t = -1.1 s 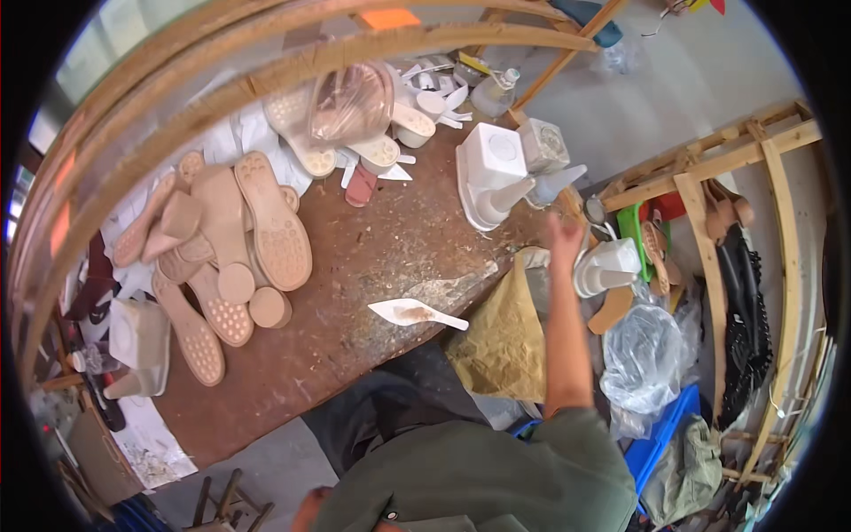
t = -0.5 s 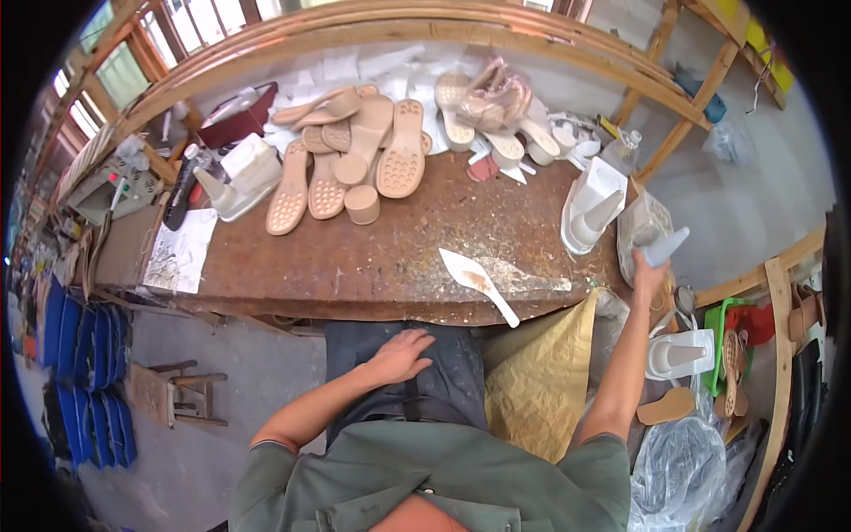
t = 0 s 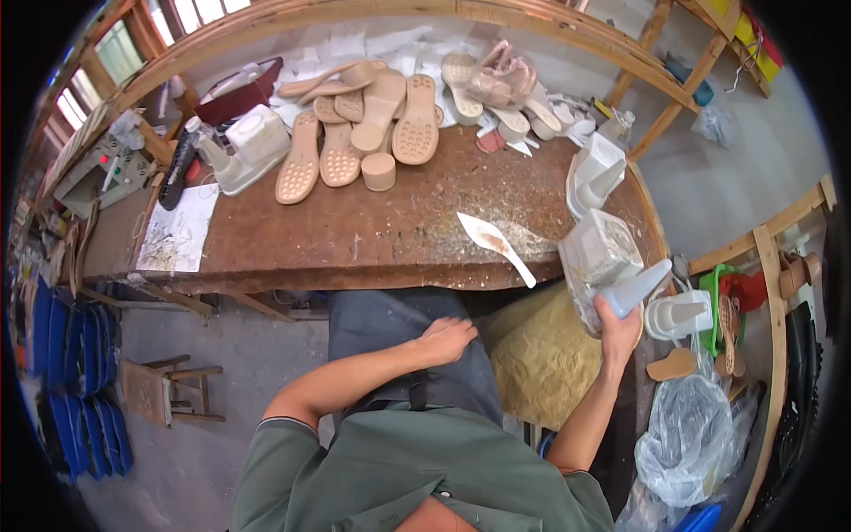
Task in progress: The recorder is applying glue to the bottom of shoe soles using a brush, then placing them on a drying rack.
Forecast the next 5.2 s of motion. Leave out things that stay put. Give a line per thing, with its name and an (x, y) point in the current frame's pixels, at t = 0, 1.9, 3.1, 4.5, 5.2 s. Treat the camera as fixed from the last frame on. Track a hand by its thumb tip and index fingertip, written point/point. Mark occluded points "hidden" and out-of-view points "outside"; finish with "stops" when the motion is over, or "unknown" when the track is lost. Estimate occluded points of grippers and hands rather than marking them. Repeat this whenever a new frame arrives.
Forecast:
glue-stained plastic glue pot: (598, 263) (514, 182) stops
pale blue cone cap: (634, 289) (634, 186) (625, 222) stops
tan soles in clear plastic bag: (503, 76) (503, 76) (449, 58) (465, 80) (465, 80)
cream block-heel sole: (541, 114) (541, 114) (541, 114) hidden (542, 95)
cream block-heel sole: (461, 88) (461, 88) (461, 88) (507, 89) (284, 155)
cream block-heel sole: (511, 121) (511, 121) (511, 121) (511, 121) (310, 181)
right hand: (600, 295)/(616, 289) (619, 173)/(617, 186) (521, 127)/(530, 119) (524, 102)/(531, 108) (555, 80)/(557, 83)

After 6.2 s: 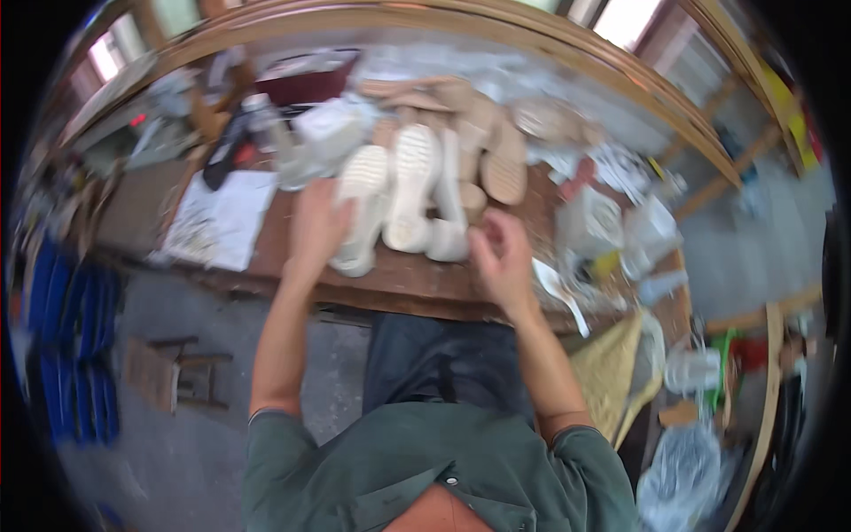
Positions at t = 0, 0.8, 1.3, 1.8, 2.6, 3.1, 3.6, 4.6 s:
yellow-handled glue brush: (598, 267) (609, 259) (618, 272) (618, 271) (609, 271) (615, 273) (615, 272) (636, 285)
cream block-heel sole: (412, 186) (412, 186) (406, 177) (423, 224) (475, 213) (476, 239) (483, 251) (515, 278)
cream block-heel sole: (370, 237) (369, 213) stops
left hand: (351, 207)/(337, 190) (442, 310)/(440, 295) (409, 202)/(381, 191) (405, 234)/(421, 210) (433, 232)/(423, 187) (456, 296)/(426, 198) (478, 300)/(409, 216) (455, 264)/(502, 267)
right hand: (477, 233)/(491, 214) (602, 254)/(607, 261) (618, 264)/(617, 266) (616, 267)/(615, 263) (608, 266)/(607, 263) (611, 268)/(610, 266) (610, 269)/(609, 267) (639, 281)/(637, 274)

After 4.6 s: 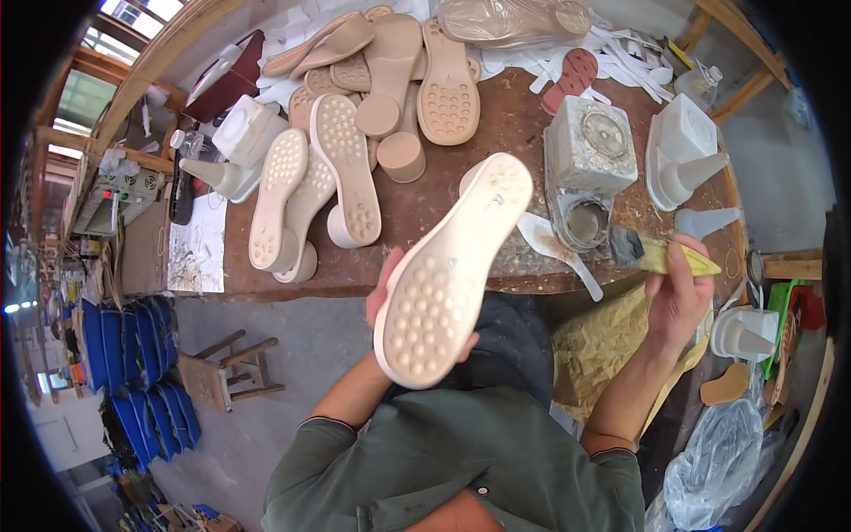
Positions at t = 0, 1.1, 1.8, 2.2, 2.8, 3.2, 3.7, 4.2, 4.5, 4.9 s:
yellow-handled glue brush: (662, 255) (642, 267) (502, 363) (465, 394) (454, 404) (445, 422) (444, 420) (461, 409) (538, 253) (462, 233)
cream block-heel sole: (452, 273) (451, 357) (433, 333) (414, 334) (413, 339) (440, 347) (412, 364) (432, 349) (382, 301) (403, 306)
left hand: (382, 258)/(448, 249) (323, 436)/(405, 340) (342, 366)/(417, 284) (349, 341)/(438, 264) (365, 313)/(420, 239) (401, 313)/(436, 238) (426, 403)/(440, 262) (449, 414)/(466, 267) (327, 268)/(419, 195) (336, 261)/(423, 211)
right hand: (669, 247)/(667, 233) (677, 260)/(672, 228) (522, 376)/(539, 342) (475, 402)/(492, 374) (465, 411)/(478, 382) (454, 434)/(457, 417) (449, 432)/(455, 406) (483, 434)/(473, 414) (557, 250)/(554, 217) (471, 236)/(467, 207)

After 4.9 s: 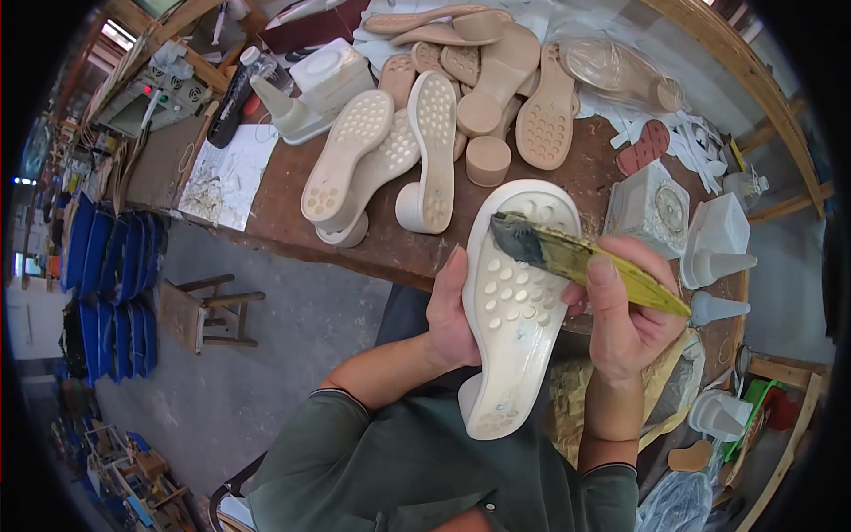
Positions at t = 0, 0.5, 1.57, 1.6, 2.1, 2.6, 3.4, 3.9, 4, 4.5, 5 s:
yellow-handled glue brush: (588, 263) (569, 338) (666, 291) (668, 292) (677, 313) (649, 314) (612, 397) (574, 426) (565, 433) (550, 443) (550, 443)
cream block-heel sole: (519, 313) (523, 307) (510, 301) (511, 297) (537, 288) (571, 329) (585, 320) (566, 310) (558, 312) (558, 326) (564, 338)
left hand: (435, 244)/(540, 227) (454, 242)/(562, 237) (493, 316)/(512, 300) (495, 311)/(514, 296) (515, 304)/(537, 284) (527, 356)/(552, 324) (530, 360)/(569, 314) (534, 311)/(572, 272) (531, 305)/(567, 269) (543, 299)/(577, 280) (551, 307)/(579, 307)
right hand: (595, 268)/(600, 243) (570, 346)/(586, 321) (666, 284)/(667, 279) (667, 285)/(667, 281) (678, 306)/(675, 302) (669, 310)/(669, 291) (625, 405)/(634, 382) (580, 438)/(602, 416) (573, 442)/(595, 421) (553, 456)/(574, 434) (550, 447)/(562, 424)

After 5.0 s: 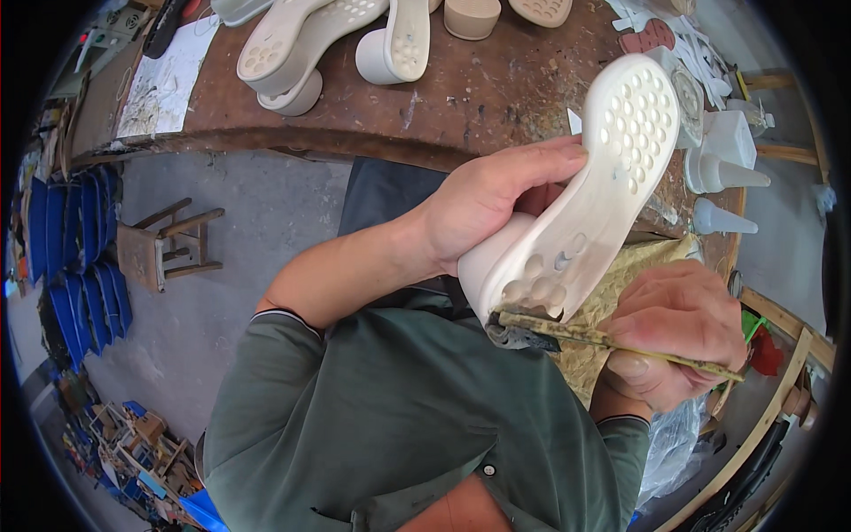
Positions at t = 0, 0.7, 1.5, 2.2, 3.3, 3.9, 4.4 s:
yellow-handled glue brush: (605, 344) (695, 230) (671, 184) (556, 192) hidden (720, 130) (681, 191)
cream block-heel sole: (592, 199) (565, 213) (573, 158) (451, 120) hidden hidden hidden
cream block-heel sole: (403, 39) (403, 39) (403, 39) (403, 39) (403, 39) (403, 39) (402, 14)
left hand: (577, 152)/(607, 163) (560, 172)/(581, 166) (519, 225)/(542, 148) (303, 157)/(404, 107) unknown
right hand: (601, 350)/(625, 313) (728, 276)/(694, 247) (688, 158)/(658, 76) (553, 202)/(573, 163) (685, 79)/(684, 69) (731, 114)/(723, 128) (694, 194)/(688, 179)

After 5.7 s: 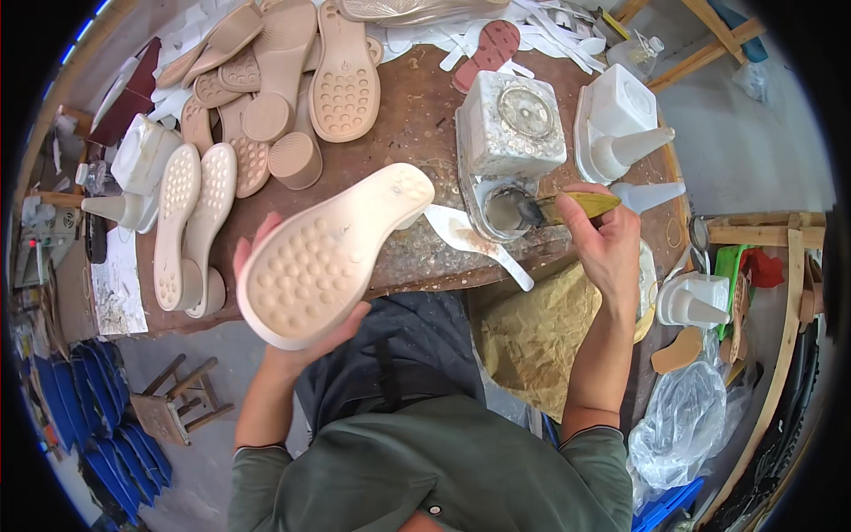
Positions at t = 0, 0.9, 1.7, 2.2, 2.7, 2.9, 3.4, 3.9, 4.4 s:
yellow-handled glue brush: (569, 207) (545, 335) (531, 401) (420, 444) (409, 438) (407, 454) (397, 494) (408, 490) (421, 484)
cream block-heel sole: (332, 255) (371, 382) (385, 402) (348, 409) (355, 394) (354, 398) (360, 437) (384, 446) (382, 438)
left hand: (365, 314)/(247, 230) (276, 456)/(337, 362) (268, 483)/(331, 376) (250, 435)/(308, 342) (263, 400)/(330, 316) (276, 396)/(322, 311) (319, 430)/(347, 312) (431, 463)/(345, 402) (409, 473)/(367, 371)
right hand: (565, 201)/(567, 198) (588, 323)/(592, 291) (565, 406)/(584, 371) (439, 464)/(468, 433) (434, 459)/(449, 419) (425, 463)/(443, 435) (414, 503)/(412, 506) (425, 504)/(415, 502) (448, 494)/(437, 492)

